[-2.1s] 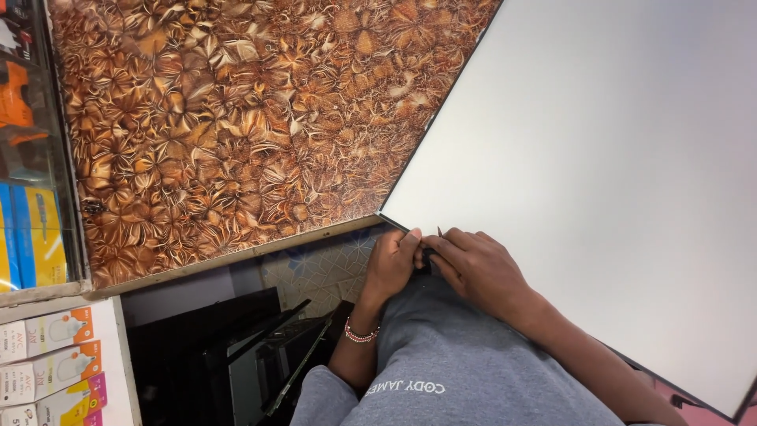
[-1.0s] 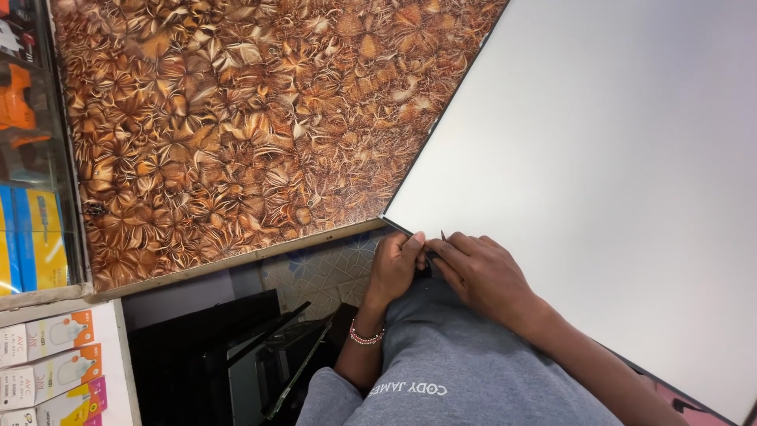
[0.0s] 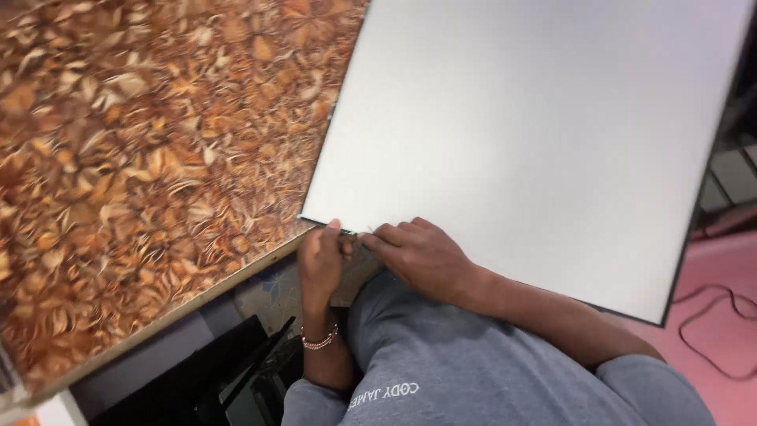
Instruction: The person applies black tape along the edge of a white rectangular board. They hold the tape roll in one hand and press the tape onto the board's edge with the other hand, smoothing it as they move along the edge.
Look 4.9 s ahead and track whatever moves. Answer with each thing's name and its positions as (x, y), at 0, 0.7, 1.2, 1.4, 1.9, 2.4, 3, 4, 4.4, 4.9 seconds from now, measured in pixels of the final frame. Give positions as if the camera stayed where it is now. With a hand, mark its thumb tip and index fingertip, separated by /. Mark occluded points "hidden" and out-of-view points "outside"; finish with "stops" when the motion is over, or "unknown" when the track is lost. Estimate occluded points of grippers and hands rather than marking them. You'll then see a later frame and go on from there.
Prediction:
white rectangular board: (532, 136) (438, 177) (420, 189) (420, 190) (419, 188) (417, 188) (425, 177) (534, 116) (552, 104) (555, 112)
black tape roll: (391, 264) (414, 270) (422, 280) (425, 280) (425, 281) (426, 281) (423, 281) (427, 282) (429, 280) (440, 289)
left hand: (332, 222)/(353, 252) (307, 221)/(331, 250) (305, 223)/(329, 250) (305, 223)/(330, 251) (306, 223)/(329, 250) (307, 224)/(331, 252) (340, 236)/(357, 268) (361, 238)/(378, 267) (372, 243)/(388, 267) (379, 244)/(398, 273)
right hand: (376, 254)/(363, 240) (412, 271)/(388, 252) (419, 280)/(393, 258) (421, 280)/(396, 258) (421, 281)/(396, 257) (421, 282)/(397, 260) (418, 280)/(395, 259) (414, 278)/(398, 264) (418, 269)/(401, 260) (423, 272)/(408, 262)

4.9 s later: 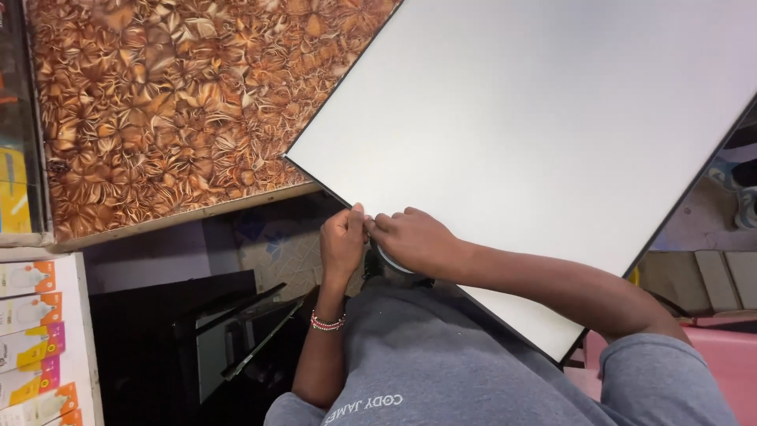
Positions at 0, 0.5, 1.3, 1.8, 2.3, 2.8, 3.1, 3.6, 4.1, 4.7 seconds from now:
white rectangular board: (532, 136) (515, 140) (495, 131) (495, 128) (497, 128) (498, 132) (487, 139) (471, 143) stops
black tape roll: (396, 260) hidden hidden hidden hidden (371, 241) (377, 245) (388, 252) (398, 260) (399, 260)
left hand: (355, 206)/(365, 236) (345, 196)/(352, 229) (349, 202)/(355, 230) (345, 196)/(357, 229) stops
right hand: (385, 240)/(377, 231) (366, 231)/(362, 223) (372, 238)/(360, 219) (372, 236)/(362, 221) (369, 235)/(362, 221) (369, 236)/(360, 221) (370, 236)/(361, 221) (378, 242)/(369, 228) (387, 251)/(380, 237) (387, 250)/(380, 236)

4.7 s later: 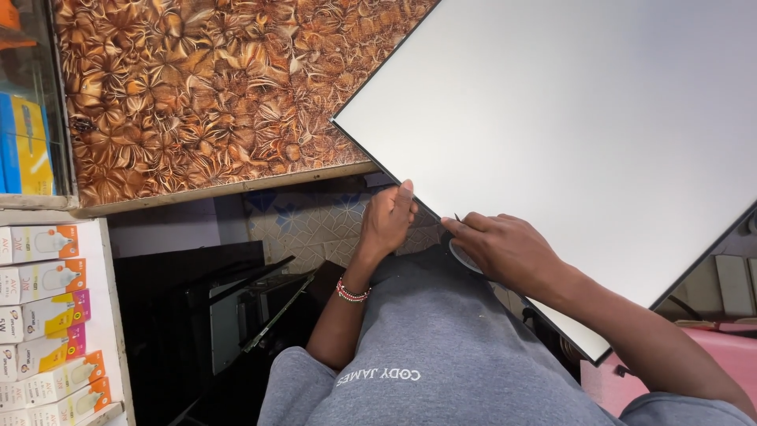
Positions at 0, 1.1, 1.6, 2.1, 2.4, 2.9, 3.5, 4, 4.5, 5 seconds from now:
white rectangular board: (568, 130) (571, 133) (572, 136) (572, 137) (555, 150) (526, 185) (498, 189) (495, 191) (495, 191) (510, 196)
left hand: (403, 180)/(416, 214) (405, 181)/(416, 215) (406, 182)/(416, 215) (406, 182)/(415, 215) (407, 183)/(415, 215) (405, 186)/(416, 219) (408, 185)/(415, 225) (409, 184)/(414, 224) (408, 185)/(416, 224) (435, 211)/(434, 247)
right hand: (456, 242)/(445, 226) (456, 246)/(443, 227) (456, 247)/(445, 229) (457, 247)/(447, 229) (458, 247)/(446, 228) (461, 253)/(451, 236) (462, 255)/(455, 234) (465, 258)/(453, 233) (465, 259)/(453, 233) (461, 264)/(452, 238)

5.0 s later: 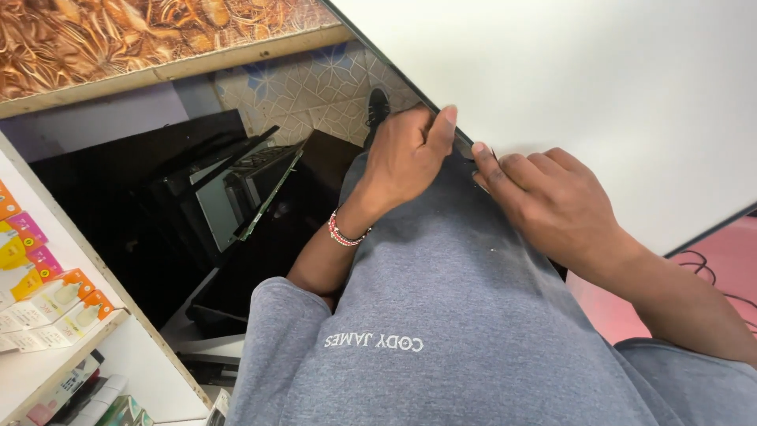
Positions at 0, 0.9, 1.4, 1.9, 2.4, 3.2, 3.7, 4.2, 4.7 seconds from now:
white rectangular board: (580, 83) (600, 73) outside outside (593, 87) (562, 121) stops
black tape roll: (480, 181) (484, 184) (478, 183) (477, 179) (506, 210) (503, 210) (503, 212) hidden hidden
left hand: (452, 109)/(445, 159) (468, 121)/(454, 168) (459, 114)/(445, 164) (448, 100)/(441, 148) (438, 103)/(439, 145) (439, 107)/(437, 147) stops
right hand: (481, 182)/(474, 149) (477, 174)/(474, 153) (467, 172)/(462, 143) (468, 173)/(457, 141) (503, 199)/(490, 175) (507, 212)/(491, 180) (531, 204)/(495, 183) (526, 221)/(505, 187) (544, 220)/(504, 190)

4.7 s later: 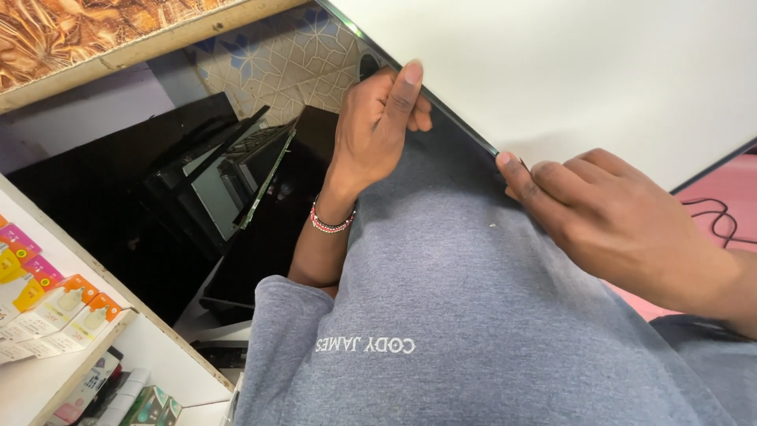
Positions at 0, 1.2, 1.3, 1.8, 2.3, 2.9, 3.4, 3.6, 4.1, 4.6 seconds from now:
white rectangular board: (562, 69) (564, 70) (562, 71) (561, 70) (563, 71) (564, 71) (567, 68) (578, 34) outside outside
left hand: (417, 73)/(427, 118) (414, 71)/(429, 121) (414, 69)/(429, 120) (415, 72)/(429, 121) (414, 74)/(428, 122) (454, 111)/(412, 146) (476, 124)/(424, 167) (479, 124)/(463, 166) (440, 84)/(415, 129) (404, 67)/(402, 112)
right hand: (546, 189)/(497, 160) (535, 176)/(492, 153) (532, 175)/(493, 152) (534, 175)/(492, 153) (511, 183)/(489, 148) (516, 179)/(489, 151) (504, 187)/(486, 153) (490, 186)/(485, 151) (437, 158)/(437, 128) (431, 152)/(426, 118)

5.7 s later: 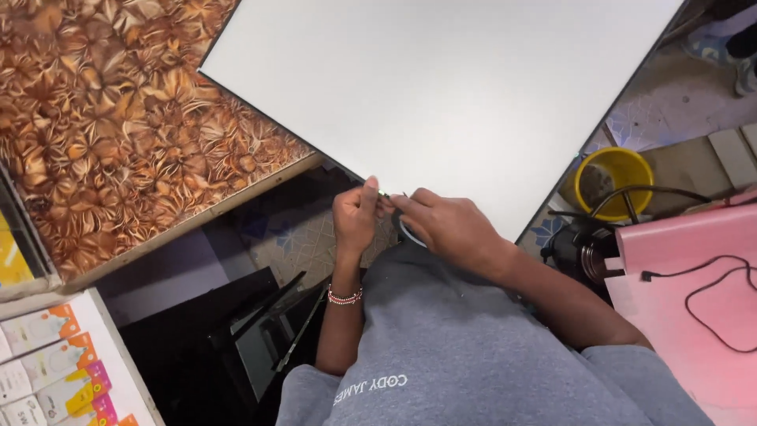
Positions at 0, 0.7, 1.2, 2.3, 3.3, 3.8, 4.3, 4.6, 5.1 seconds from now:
white rectangular board: (438, 85) (458, 177) (457, 192) (462, 194) (462, 194) (462, 195) (460, 194) (447, 164) (433, 140)
black tape roll: (414, 230) (470, 267) stops
left hand: (372, 176)/(390, 206) (371, 186)/(376, 204) (371, 188)/(373, 207) (372, 191)/(375, 209) (370, 191)/(375, 209) (371, 191)/(375, 209) (370, 191)/(376, 208) (436, 214)/(422, 252) (436, 215)/(435, 255)
right hand: (406, 223)/(395, 200) (475, 269)/(459, 247) (474, 278)/(452, 248) (476, 280)/(456, 251) (477, 278)/(458, 250) (476, 279)/(457, 250) (474, 276)/(454, 251) (469, 269)/(457, 251) (468, 265)/(462, 251)

